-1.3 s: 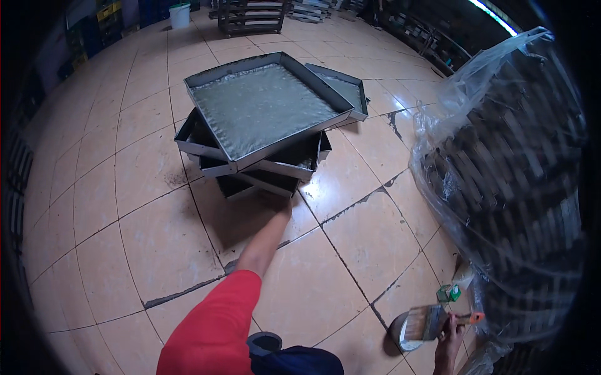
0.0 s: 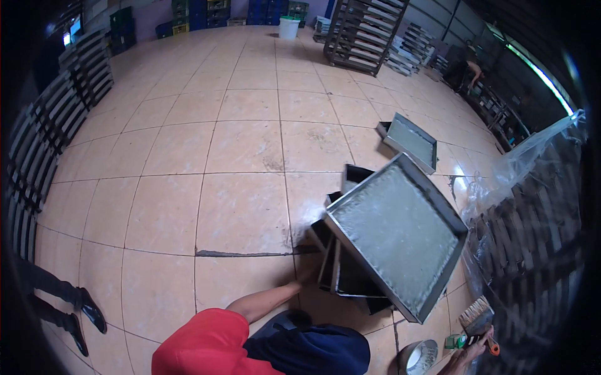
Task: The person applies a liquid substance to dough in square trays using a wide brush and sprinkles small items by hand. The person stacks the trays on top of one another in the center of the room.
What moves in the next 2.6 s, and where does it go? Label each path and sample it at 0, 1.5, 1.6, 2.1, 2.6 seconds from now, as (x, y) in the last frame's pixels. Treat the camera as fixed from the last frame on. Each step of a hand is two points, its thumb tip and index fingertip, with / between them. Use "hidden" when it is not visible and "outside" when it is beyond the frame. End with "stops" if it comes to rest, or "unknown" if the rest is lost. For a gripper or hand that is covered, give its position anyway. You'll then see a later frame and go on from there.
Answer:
wide brush with orange handle: (481, 323) (443, 350) (448, 353) (430, 245) (432, 213)
stack of square metal dough trays: (390, 239) (423, 257) (423, 257) (416, 251) (421, 252)
left hand: (328, 272)/(328, 263) (334, 208)/(336, 204) (361, 191)/(364, 187) (396, 203)/(400, 193) (399, 203)/(402, 194)
right hand: (496, 326)/(495, 321) (449, 347)/(448, 350) (457, 353)/(455, 355) (438, 242)/(437, 242) (429, 216)/(429, 212)

